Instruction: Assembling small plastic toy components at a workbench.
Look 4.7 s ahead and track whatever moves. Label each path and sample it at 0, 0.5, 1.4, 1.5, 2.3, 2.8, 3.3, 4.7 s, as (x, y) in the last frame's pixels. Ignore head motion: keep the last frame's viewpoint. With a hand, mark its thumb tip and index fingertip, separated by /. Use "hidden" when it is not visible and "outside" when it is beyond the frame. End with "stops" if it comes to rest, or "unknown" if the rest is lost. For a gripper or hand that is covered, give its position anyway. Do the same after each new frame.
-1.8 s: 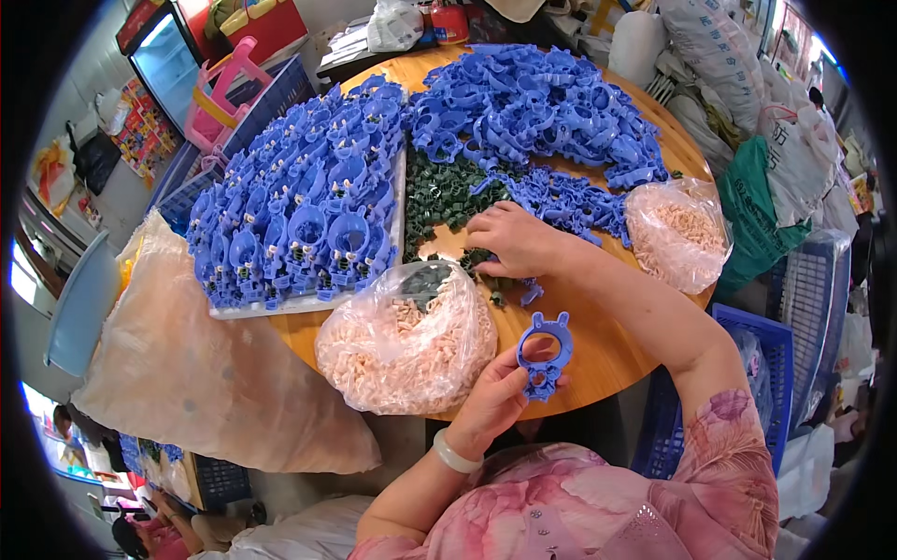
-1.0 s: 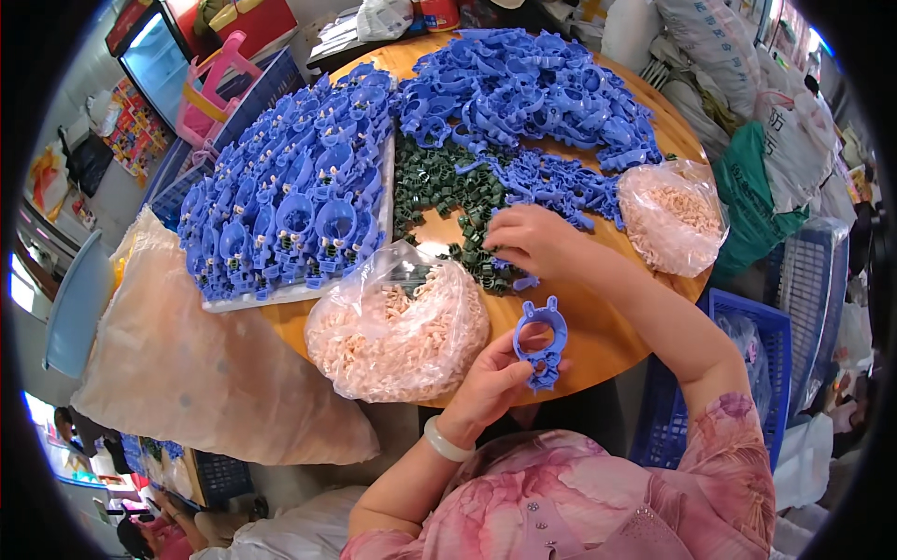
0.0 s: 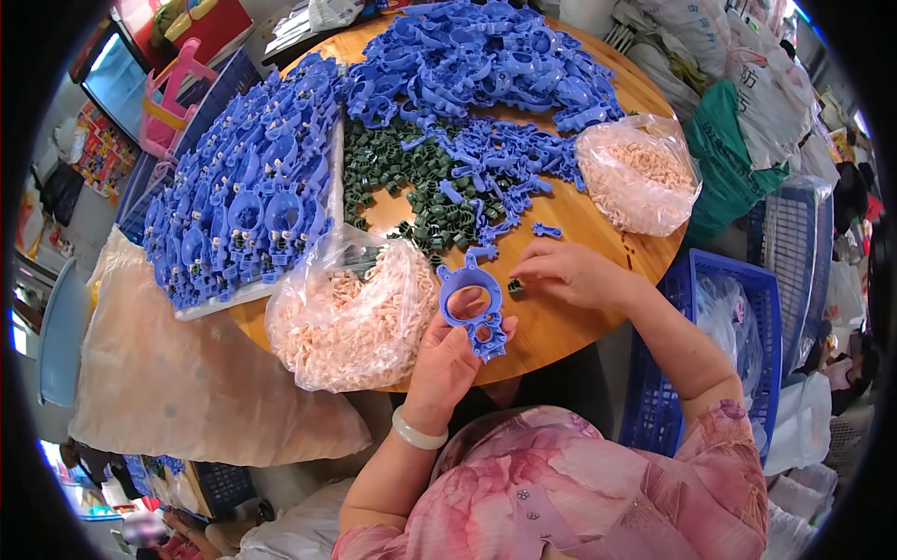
blue ring-shaped toy shell: (475, 312) (476, 314) (480, 312) (480, 313) (484, 317) (481, 313) (497, 333) (473, 317)
small dark green plastic piece: (516, 287) (515, 287) (518, 283) (521, 282) (497, 333) (500, 335) (504, 337) hidden
left hand: (461, 326)/(477, 293) (460, 327)/(477, 293) (467, 328)/(480, 291) (469, 328)/(480, 291) (486, 346)/(477, 291) (475, 333)/(477, 288) (484, 326)/(485, 290) (488, 351)/(465, 290)
right hand: (537, 291)/(519, 284) (528, 300)/(522, 291) (525, 297)/(529, 289) (529, 296)/(533, 287) (517, 349)/(504, 341) (509, 354)/(497, 342) (426, 294)/(417, 286) (498, 338)/(505, 332)

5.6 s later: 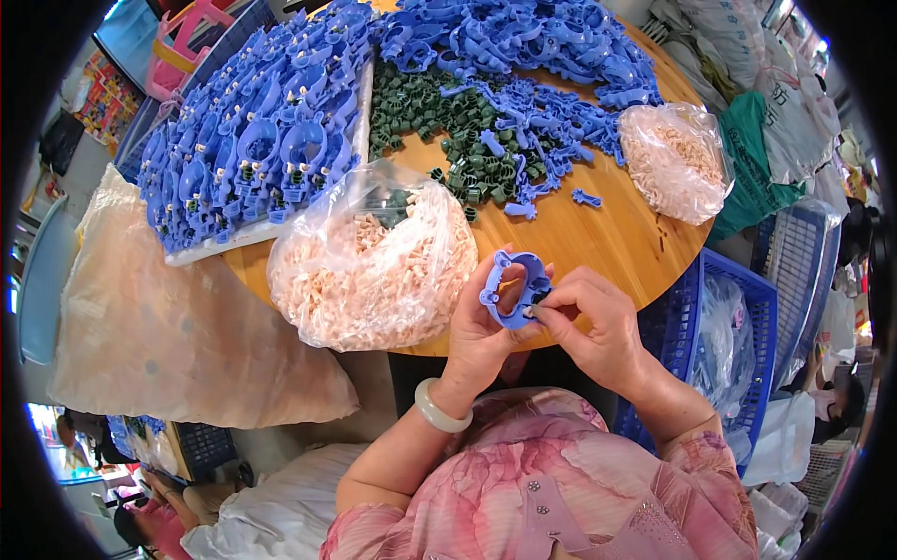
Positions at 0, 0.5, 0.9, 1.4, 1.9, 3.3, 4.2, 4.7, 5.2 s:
blue ring-shaped toy shell: (516, 291) (516, 293) (519, 296) (526, 299) (522, 293) (527, 291) (534, 289) stops
small dark green plastic piece: (538, 297) (538, 298) (539, 300) (540, 303) (541, 305) (544, 315) hidden hidden hidden
left hand: (541, 334)/(503, 246) (543, 337)/(507, 250) (546, 342)/(509, 253) (552, 344)/(520, 258) (543, 336)/(510, 257) (536, 328)/(520, 264) (545, 330)/(530, 261) stops

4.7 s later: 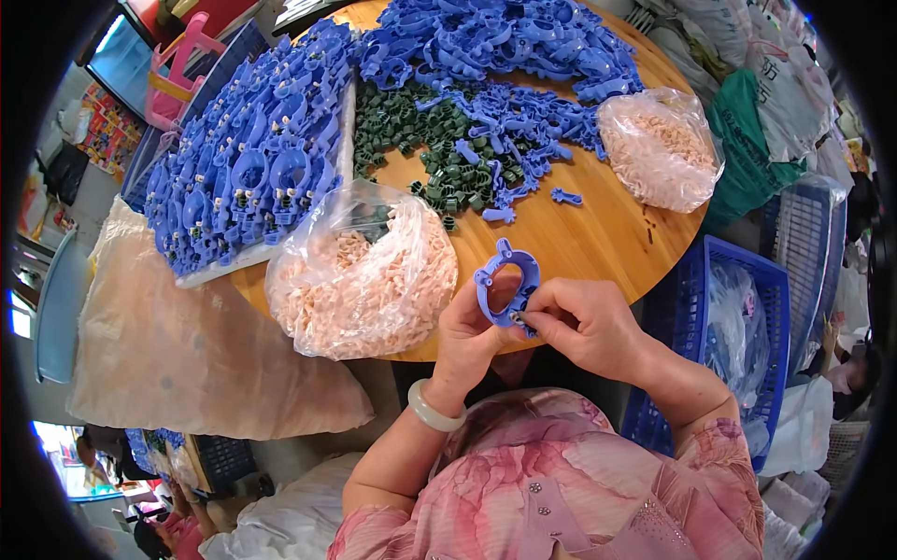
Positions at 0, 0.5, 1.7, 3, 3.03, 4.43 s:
small dark green plastic piece: hidden hidden (525, 316) (517, 311) (514, 310) (500, 313)
small pale pink plastic peg: (517, 318) (516, 316) (511, 313) (501, 305) (498, 305) (486, 304)
left hand: (526, 333)/(507, 269) (523, 333)/(507, 268) (515, 328)/(497, 262) (493, 305)/(503, 255) (490, 303)/(502, 254) (474, 300)/(496, 259)
right hand: (531, 323)/(536, 318) (532, 320)/(530, 313) (530, 305)/(527, 298) (601, 194)/(602, 200) (620, 166)/(620, 169) (642, 176)/(640, 172)

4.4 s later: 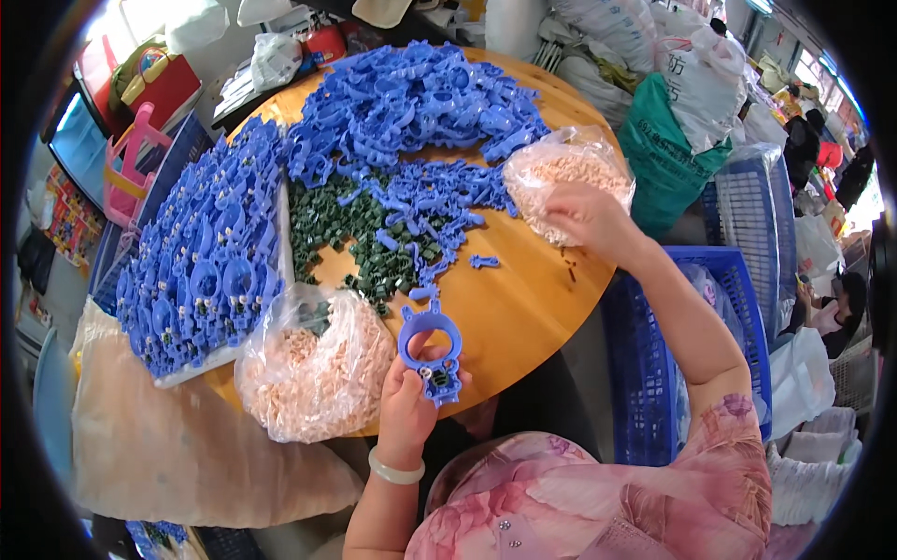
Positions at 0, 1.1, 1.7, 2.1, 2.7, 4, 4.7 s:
blue ring-shaped toy shell: (433, 356) (435, 350) (437, 354) (438, 355) (442, 358) (441, 357) (470, 358)
small dark green plastic piece: (439, 378) (442, 375) (458, 369) (459, 365) (459, 369) (460, 371) (473, 380)
small pale pink plastic peg: (425, 372) (430, 370) (448, 374) (452, 374) (455, 377) (453, 377) (460, 369)
small pale pink plastic peg: hidden (497, 312) (458, 356) (452, 351) (454, 355) (457, 356) (484, 367)
left hand: (411, 372)/(428, 331) (413, 371)/(427, 327) (448, 385)/(420, 332) (456, 388)/(419, 327) (463, 392)/(420, 328) (457, 390)/(421, 326) (446, 370)/(439, 330)
right hand: (550, 221)/(548, 218) (510, 314)/(504, 311) (481, 360)/(465, 351) (475, 357)/(464, 348) (471, 365)/(460, 352) (469, 363)/(470, 355) (468, 316)/(467, 310)

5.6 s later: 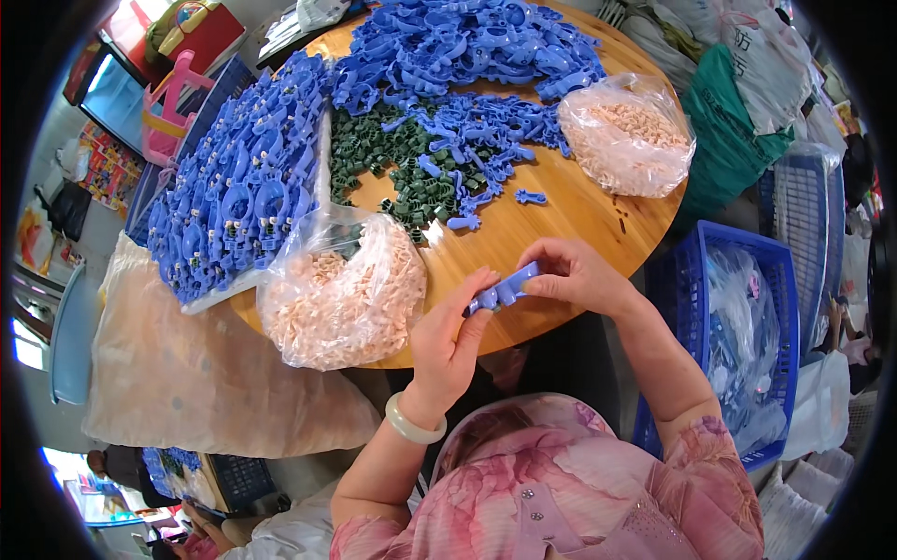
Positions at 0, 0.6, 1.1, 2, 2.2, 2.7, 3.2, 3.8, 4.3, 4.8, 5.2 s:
small dark green plastic piece: (489, 303) (481, 292) (482, 286) (489, 284) stops
small blue toy arm: (530, 197) (530, 197) (521, 219) (501, 266) (501, 266) (497, 264) (500, 267) (497, 260) (503, 258) (498, 266) (496, 269)
left hand: (488, 312)/(488, 276) (465, 284)/(468, 260) (464, 278)/(469, 256) (473, 275)/(477, 257) (474, 273)/(481, 258) stops
right hand: (526, 277)/(521, 276) (519, 272)/(531, 285) (535, 201)/(526, 190) (520, 263)/(510, 257) (513, 257)/(509, 256) (506, 252)/(508, 258) (511, 255)/(508, 255) (514, 263)/(507, 251) (518, 261)/(510, 249) (519, 266)/(507, 256) (519, 268)/(507, 259)

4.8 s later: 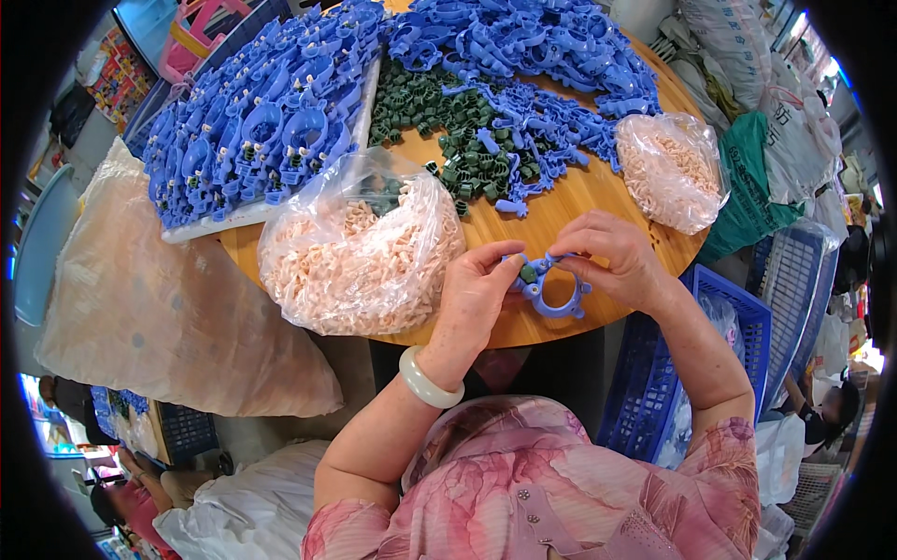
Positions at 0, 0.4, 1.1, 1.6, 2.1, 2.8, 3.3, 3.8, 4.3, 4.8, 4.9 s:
small blue toy arm: (510, 206) (510, 206) (510, 206) (510, 206) (506, 209) (555, 288) (552, 289) (547, 289) stops
right hand: (565, 265)/(558, 253) (565, 268)/(558, 255) (565, 271)/(559, 262) (561, 273)/(554, 264) (519, 215)/(514, 202) (561, 302)/(562, 286) (555, 302)/(561, 288) (550, 307)/(559, 291) (552, 303)/(558, 291) stops

